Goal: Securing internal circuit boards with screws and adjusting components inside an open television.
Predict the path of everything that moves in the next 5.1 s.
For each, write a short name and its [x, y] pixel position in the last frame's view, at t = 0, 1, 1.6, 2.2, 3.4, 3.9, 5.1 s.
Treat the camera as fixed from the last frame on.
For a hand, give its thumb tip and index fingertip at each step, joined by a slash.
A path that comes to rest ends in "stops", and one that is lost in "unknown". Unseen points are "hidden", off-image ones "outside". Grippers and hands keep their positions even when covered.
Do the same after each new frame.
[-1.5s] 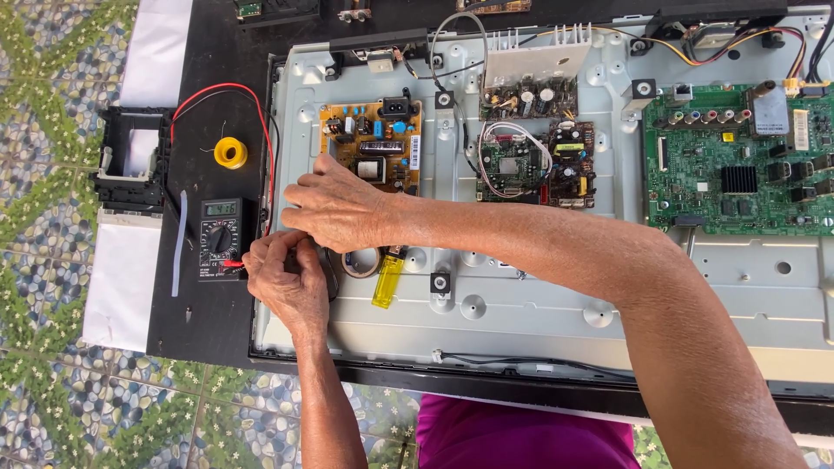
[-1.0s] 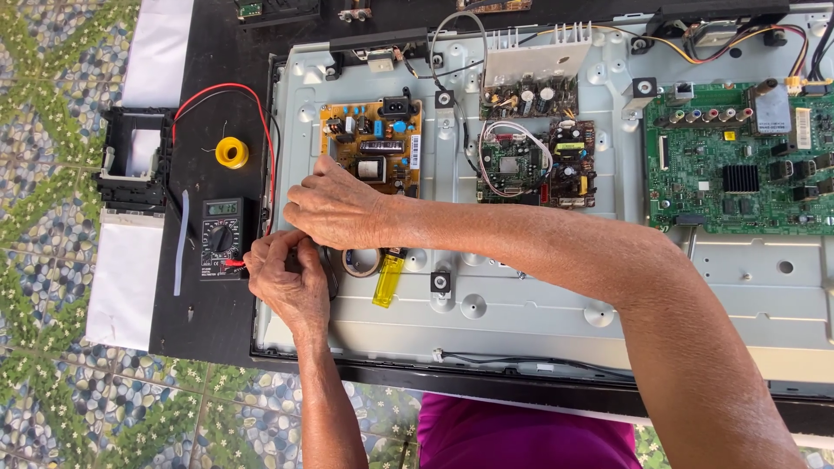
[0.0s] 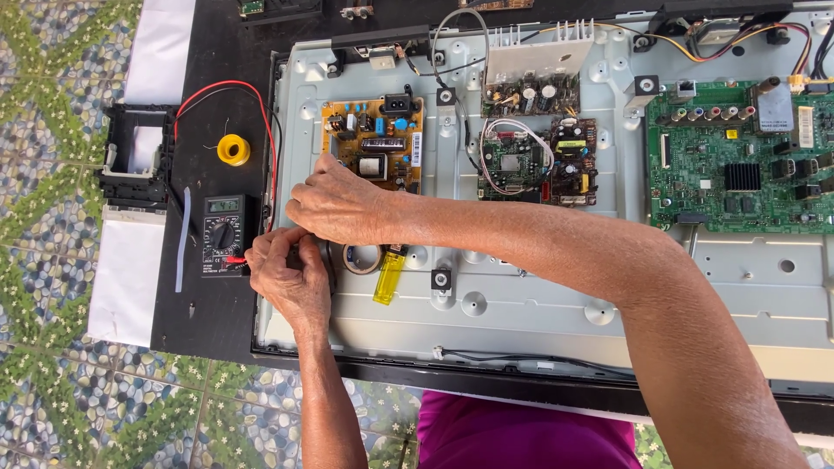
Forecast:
clear-handled tester screwdriver with brass cap: [693, 242] [693, 242] [693, 242] [693, 242] [693, 242] [693, 242] [345, 187]
left hand: [303, 233]/[309, 226] [295, 235]/[304, 225] [297, 234]/[305, 224] [301, 234]/[308, 226] [327, 226]/[326, 228] [325, 226]/[324, 226] [333, 237]/[332, 229]
right hand: [311, 216]/[311, 207] [314, 216]/[307, 210] [311, 214]/[310, 211] [292, 205]/[303, 201] [678, 292]/[663, 286] [709, 350]/[678, 332] [336, 210]/[330, 185]

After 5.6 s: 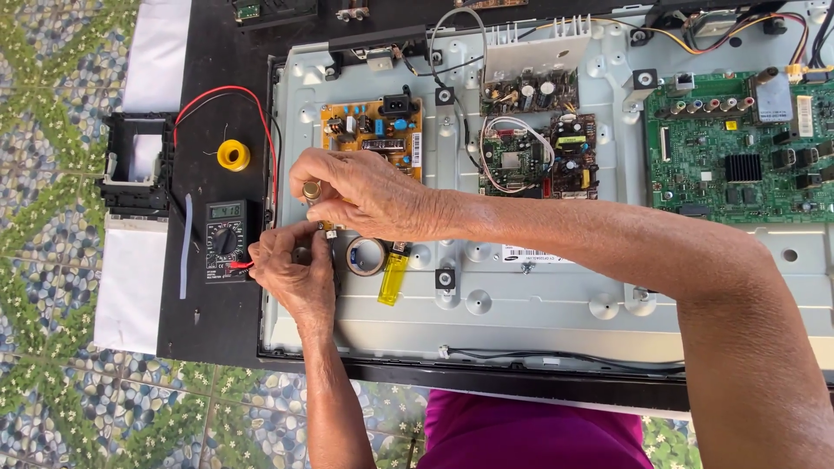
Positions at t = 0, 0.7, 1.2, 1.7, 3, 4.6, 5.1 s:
clear-handled tester screwdriver with brass cap: [313, 191] [311, 191] [310, 205] [301, 214] hidden hidden hidden
left hand: [322, 231]/[318, 227] [323, 232]/[317, 228] [320, 230]/[315, 229] [318, 227]/[314, 237] [317, 232]/[306, 238] [312, 225]/[295, 225] [310, 227]/[289, 225]
right hand: [304, 213]/[298, 193] [303, 213]/[296, 194] [303, 224]/[293, 205] [303, 228]/[290, 210] [245, 231]/[211, 221] [230, 243]/[200, 221] [242, 225]/[220, 211]

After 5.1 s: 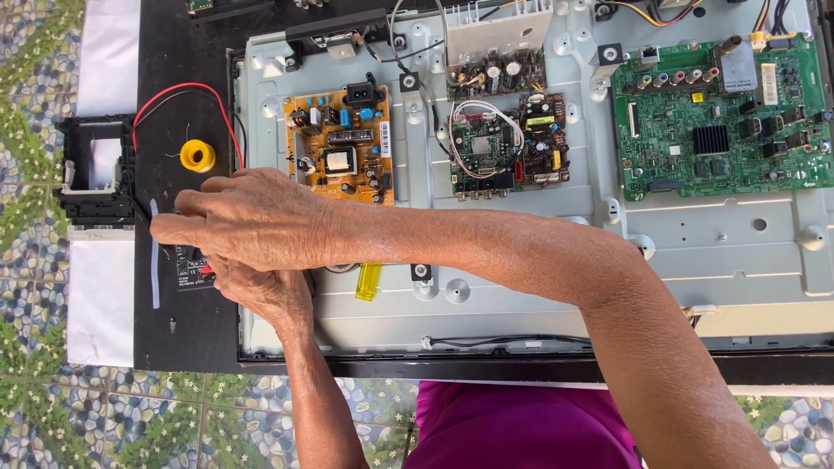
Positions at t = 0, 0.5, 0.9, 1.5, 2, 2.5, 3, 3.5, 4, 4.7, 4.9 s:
clear-handled tester screwdriver with brass cap: hidden hidden [180, 210] [265, 44] [252, 58] [253, 62] [232, 61] [211, 61] [192, 60] [192, 46] [185, 51]
left hand: [284, 230]/[260, 230] [293, 230]/[281, 247] [294, 230]/[277, 226] [283, 234]/[283, 228] [247, 144]/[246, 121] [262, 116]/[269, 101] [265, 114]/[272, 102] [276, 118]/[265, 117] [270, 105]/[261, 98] [253, 79]/[233, 85] [254, 81]/[237, 83]
right hand: [210, 234]/[183, 222] [201, 237]/[177, 235] [184, 221]/[179, 201] [254, 49]/[232, 33] [251, 74]/[238, 56] [254, 80]/[242, 64] [238, 72]/[226, 50] [238, 94]/[206, 64] [207, 68]/[183, 47] [191, 56]/[183, 37] [207, 73]/[166, 41]

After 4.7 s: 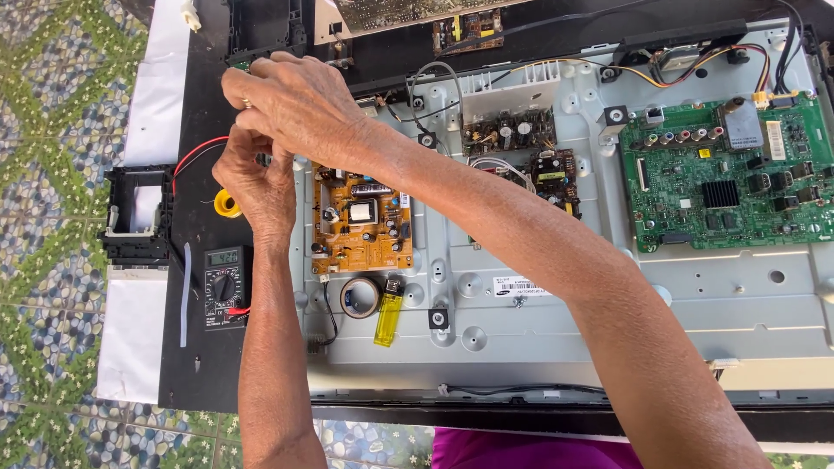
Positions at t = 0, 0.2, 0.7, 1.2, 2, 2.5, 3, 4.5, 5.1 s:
clear-handled tester screwdriver with brass cap: [249, 104] [243, 108] [247, 108] [252, 108] [249, 109] [331, 93] [583, 262] [682, 311] [678, 297]
left hand: [296, 131]/[279, 136] [298, 132]/[282, 134] [305, 135]/[288, 128] [306, 140]/[287, 130] [298, 138]/[298, 132] [346, 189]/[324, 147] [433, 311]/[429, 285] [542, 291]/[551, 290] [499, 278]/[497, 261]
right hand: [247, 112]/[244, 98] [258, 125]/[229, 100] [245, 120]/[243, 113] [249, 124]/[253, 109] [269, 125]/[239, 107] [330, 109]/[323, 72] [575, 273]/[580, 252] [703, 320]/[708, 305] [686, 320]/[706, 290]

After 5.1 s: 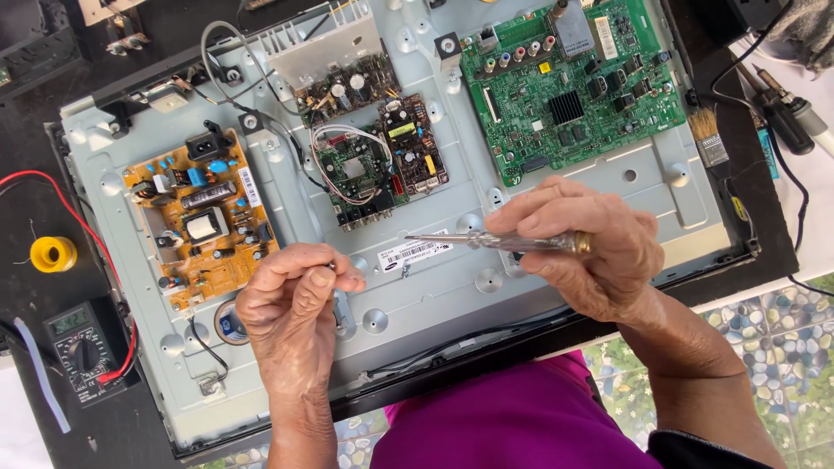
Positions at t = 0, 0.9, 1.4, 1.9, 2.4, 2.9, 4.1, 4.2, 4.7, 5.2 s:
clear-handled tester screwdriver with brass cap: [508, 242] [425, 282] [389, 282] [314, 268] [259, 261] [128, 148] [147, 146] [143, 147] [131, 145] [76, 139]
small metal screw: [331, 266] [331, 257] [297, 271] [256, 257] [198, 249] hidden hidden hidden hidden hidden
left hand: [328, 276]/[323, 256] [321, 266]/[322, 251] [291, 280]/[289, 265] [252, 271]/[250, 254] [233, 266]/[232, 245] [118, 280]/[110, 266] [154, 164]/[165, 157] [157, 167]/[166, 158] [162, 172]/[169, 161] [157, 163]/[161, 168]
right hand: [521, 264]/[531, 228] [451, 319]/[450, 286] [422, 310]/[416, 281] [332, 311]/[314, 265] [245, 299]/[220, 257] [133, 170]/[92, 145] [150, 155]/[114, 137] [149, 155]/[114, 138] [129, 156]/[101, 142] [81, 147]/[59, 137]

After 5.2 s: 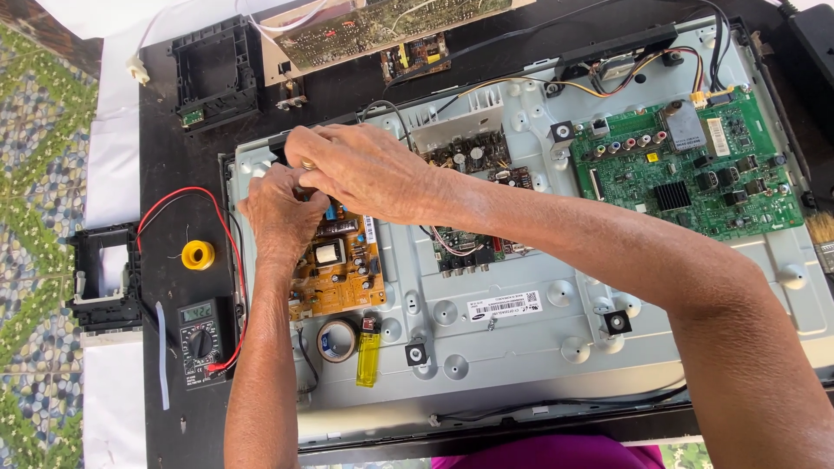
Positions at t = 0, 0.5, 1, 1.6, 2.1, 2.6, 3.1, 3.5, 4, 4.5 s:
clear-handled tester screwdriver with brass cap: [306, 167] [283, 160] hidden hidden hidden hidden hidden hidden hidden hidden
right hand: [306, 173]/[298, 164] [286, 166]/[273, 147] [281, 165]/[267, 147] [287, 166]/[278, 153] [286, 165]/[277, 152] [286, 169]/[274, 155] [283, 170]/[270, 157] [283, 170]/[269, 154] [289, 167]/[276, 153] [292, 167]/[281, 153]

